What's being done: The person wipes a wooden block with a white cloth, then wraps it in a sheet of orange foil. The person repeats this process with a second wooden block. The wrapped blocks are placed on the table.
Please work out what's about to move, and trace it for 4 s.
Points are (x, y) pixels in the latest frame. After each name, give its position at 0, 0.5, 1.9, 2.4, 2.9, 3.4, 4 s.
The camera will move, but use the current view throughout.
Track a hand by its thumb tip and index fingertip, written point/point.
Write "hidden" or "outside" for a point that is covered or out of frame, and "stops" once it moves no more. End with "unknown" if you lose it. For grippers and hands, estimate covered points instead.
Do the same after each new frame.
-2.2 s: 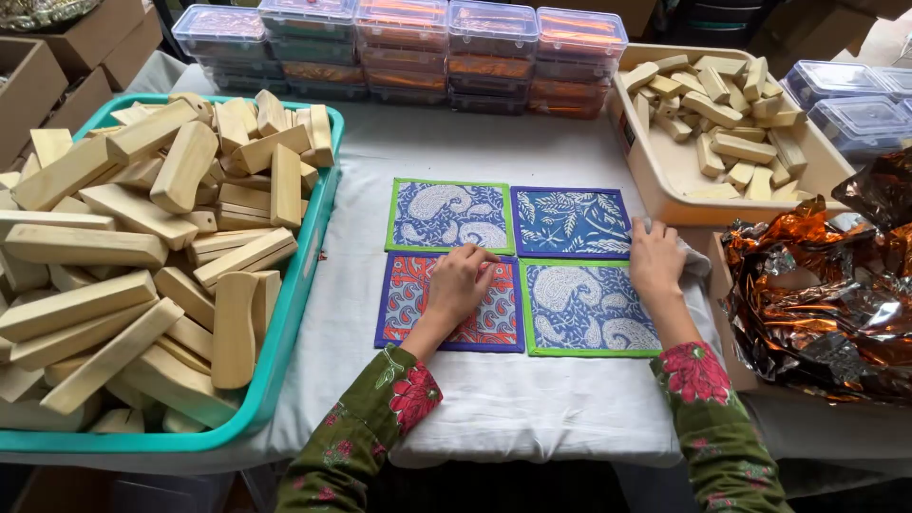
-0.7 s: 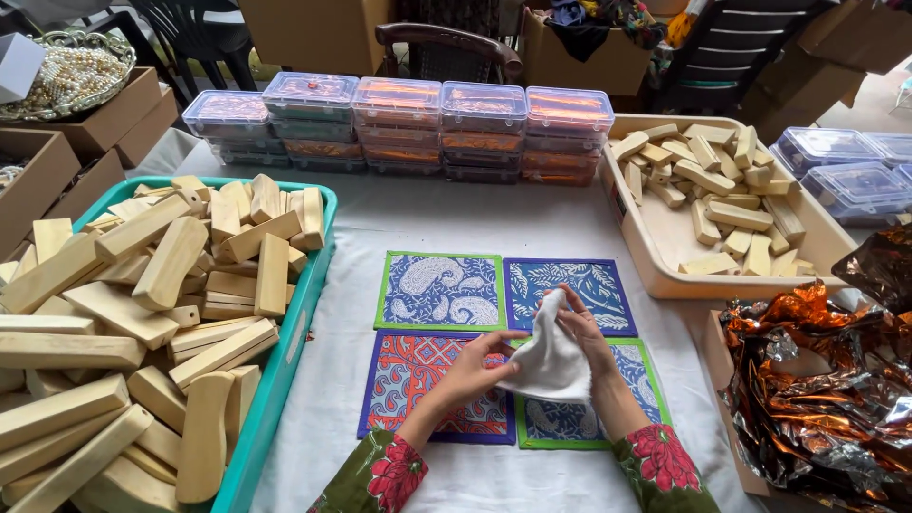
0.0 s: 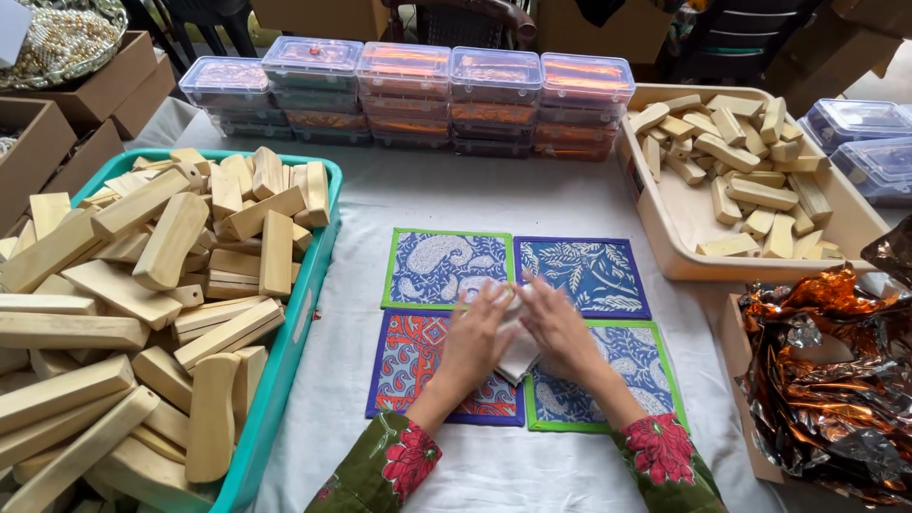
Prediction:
white cloth: (516, 349) (537, 326) (526, 316) (526, 319) (525, 317) (525, 314) (535, 320)
left hand: (516, 331)/(507, 292) (531, 350)/(528, 311) (530, 351)/(534, 324) (530, 353)/(533, 328) (531, 352)/(532, 327) (531, 350)/(534, 324) (509, 321)/(505, 285)
right hand: (526, 314)/(527, 276) (646, 196)/(674, 173) (763, 212)/(774, 199) (729, 171)/(763, 180) (708, 217)/(728, 183) (704, 219)/(700, 178) (718, 141)/(725, 143)

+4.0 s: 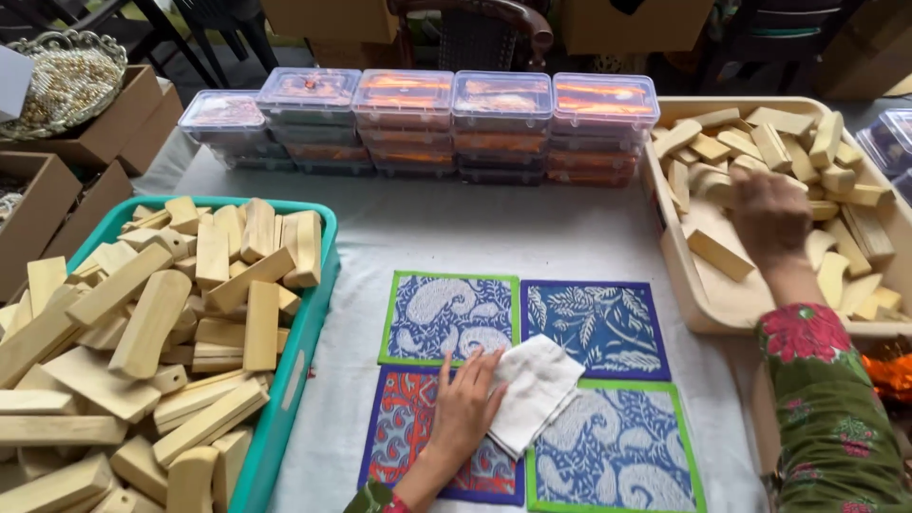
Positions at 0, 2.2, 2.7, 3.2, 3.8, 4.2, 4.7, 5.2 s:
white cloth: (530, 388) (471, 367) (477, 366) (477, 368) (470, 373) (536, 365) (534, 343) (536, 394)
wooden block: hidden (538, 390) (538, 390) (538, 390) (538, 390) (532, 386) (526, 382) (521, 379)
left hand: (503, 387)/(498, 349) (471, 370)/(457, 356) (473, 366)/(459, 352) (472, 370)/(459, 357) (478, 372)/(456, 344) (478, 365)/(471, 346) (486, 368)/(476, 350) (538, 419)/(514, 368)

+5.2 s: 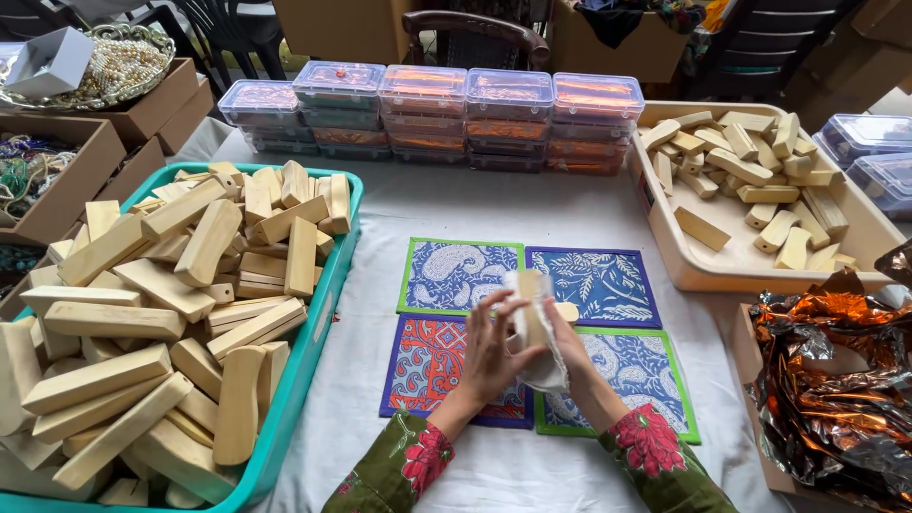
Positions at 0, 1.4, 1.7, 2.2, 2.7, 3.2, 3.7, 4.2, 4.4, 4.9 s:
white cloth: (542, 342) (529, 335) (566, 316) (554, 298) (564, 315) (576, 295) (540, 330) (569, 304) (566, 297) (535, 334)
wooden block: (532, 311) (526, 288) (544, 317) (563, 321) (538, 309) (578, 338) (513, 308) (562, 334) (572, 334) (507, 307)
left hand: (545, 355)/(525, 301) (529, 327)/(491, 276) (536, 337)/(524, 298) (558, 365)/(548, 316) (528, 326)/(502, 281) (566, 375)/(558, 323) (524, 328)/(488, 269) (560, 358)/(551, 331) (568, 378)/(564, 330) (526, 329)/(471, 273)
right hand: (551, 301)/(521, 300) (533, 308)/(533, 288) (574, 293)/(564, 290) (589, 286)/(558, 287) (571, 298)/(562, 290) (592, 282)/(579, 275) (538, 310)/(528, 301) (594, 285)/(572, 284) (593, 285)/(575, 280) (536, 314)/(525, 309)

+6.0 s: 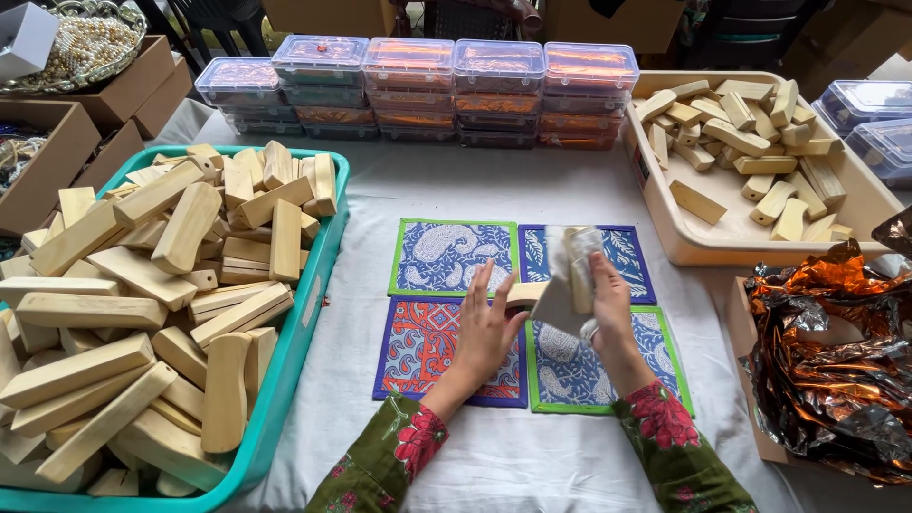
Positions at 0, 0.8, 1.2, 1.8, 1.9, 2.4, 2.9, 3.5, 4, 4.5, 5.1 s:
white cloth: (570, 285) (563, 280) (556, 296) (535, 308) (531, 312) (590, 271) (521, 316) (568, 280) (535, 300) (568, 282) (547, 270)
wooden block: (580, 274) (520, 312) stops
wooden block: (530, 295) (477, 281) (552, 301) (523, 270) (516, 266) (568, 313) (491, 279) (543, 312) (519, 268) (536, 294) (547, 311)
left hand: (531, 317)/(514, 272) (487, 283)/(468, 263) (548, 350)/(560, 341) (538, 322)/(515, 272) (528, 315)/(488, 255) (545, 337)/(551, 302) (532, 321)/(507, 263) (549, 328)/(539, 307) (545, 328)/(512, 263) (516, 294)/(509, 267) (555, 338)/(539, 285)
right hand: (597, 256)/(575, 260) (598, 258)/(568, 259) (585, 267)/(559, 256) (546, 277)/(524, 267) (534, 284)/(517, 276) (599, 254)/(587, 254) (522, 295)/(509, 281) (579, 270)/(566, 257) (547, 280)/(532, 267) (576, 269)/(565, 262) (569, 269)/(549, 264)

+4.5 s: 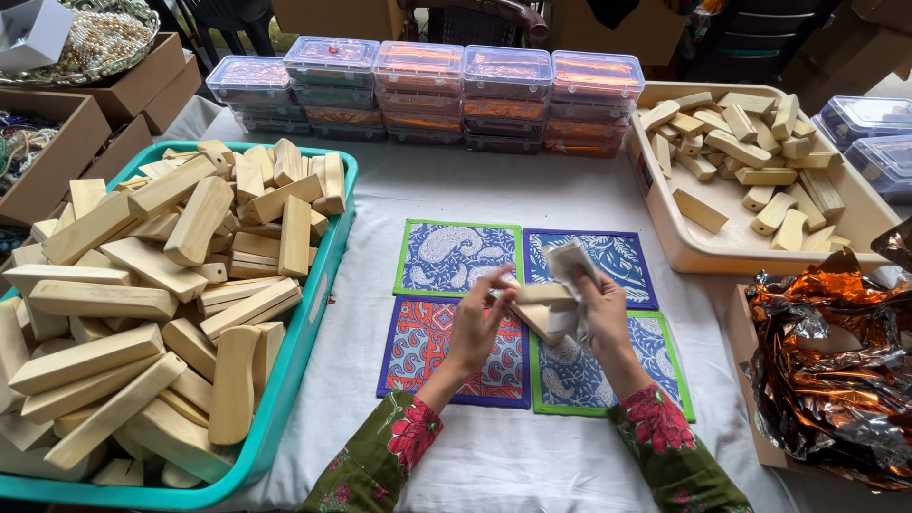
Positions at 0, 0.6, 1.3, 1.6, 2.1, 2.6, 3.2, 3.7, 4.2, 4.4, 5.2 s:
white cloth: (570, 285) (549, 273) (554, 295) (589, 275) (514, 291) (527, 297) (550, 296) (554, 288) (531, 323) (521, 314) (614, 267)
wooden block: (542, 294) (555, 310) (524, 288) (501, 294) (482, 288) (510, 293) (522, 298) (551, 323) (520, 297) (507, 284) (527, 297)
left hand: (518, 296)/(512, 269) (557, 339)/(543, 286) (526, 305)/(518, 275) (504, 288)/(500, 270) (498, 284)/(492, 276) (523, 316)/(516, 280) (512, 293)/(503, 295) (555, 353)/(532, 284) (542, 336)/(510, 273) (531, 325)/(506, 267) (524, 321)/(516, 284)
right hand: (578, 272)/(567, 266) (571, 272)/(551, 267) (563, 275)/(548, 277) (627, 257)/(601, 251) (519, 313)/(515, 279) (536, 292)/(536, 289) (573, 271)/(554, 265) (578, 271)/(545, 277) (541, 291)/(515, 290) (530, 293)/(507, 294) (624, 260)/(621, 249)

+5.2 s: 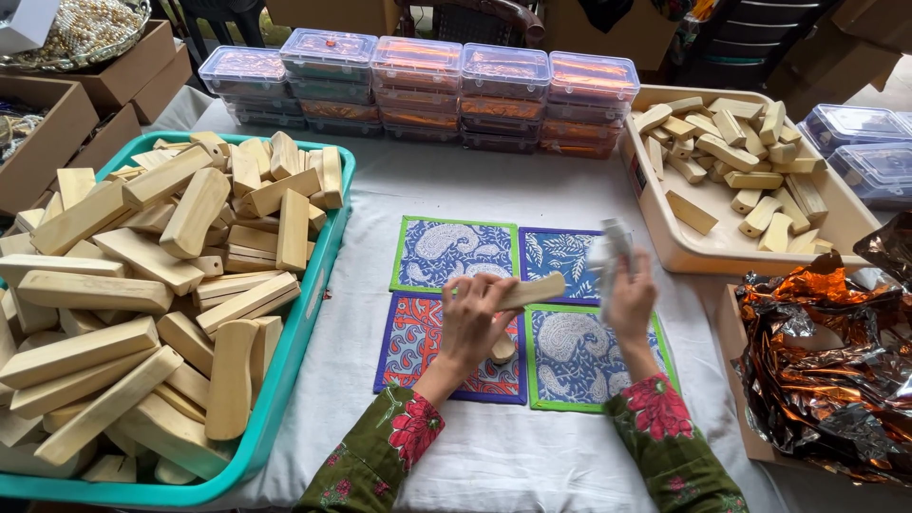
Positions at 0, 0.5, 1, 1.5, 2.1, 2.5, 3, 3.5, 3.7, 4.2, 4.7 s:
white cloth: (613, 264) (648, 271) (673, 280) stops
wooden block: (499, 343) (499, 343) (499, 343) (505, 322) (531, 330) (536, 330) (527, 321) (532, 322) stops
wooden block: (527, 292) (480, 256) (534, 288) (583, 275) (537, 316) (540, 319) (530, 310) stops
left hand: (523, 316)/(516, 279) (486, 271)/(473, 254) (527, 303)/(523, 286) (490, 330)/(500, 281) (512, 305)/(501, 267) (516, 336)/(525, 287) (502, 328)/(516, 281) (504, 327)/(512, 293) (504, 328)/(511, 296) (509, 329)/(514, 290) (506, 309)/(499, 298)
right hand: (622, 257)/(618, 246) (613, 276)/(641, 257) (530, 293)/(524, 272) (593, 264)/(586, 250) (540, 337)/(526, 303) (553, 344)/(534, 308) (537, 333)/(523, 296) (543, 336)/(528, 295) (542, 336)/(528, 296) (563, 288)/(561, 262) (586, 283)/(586, 264)

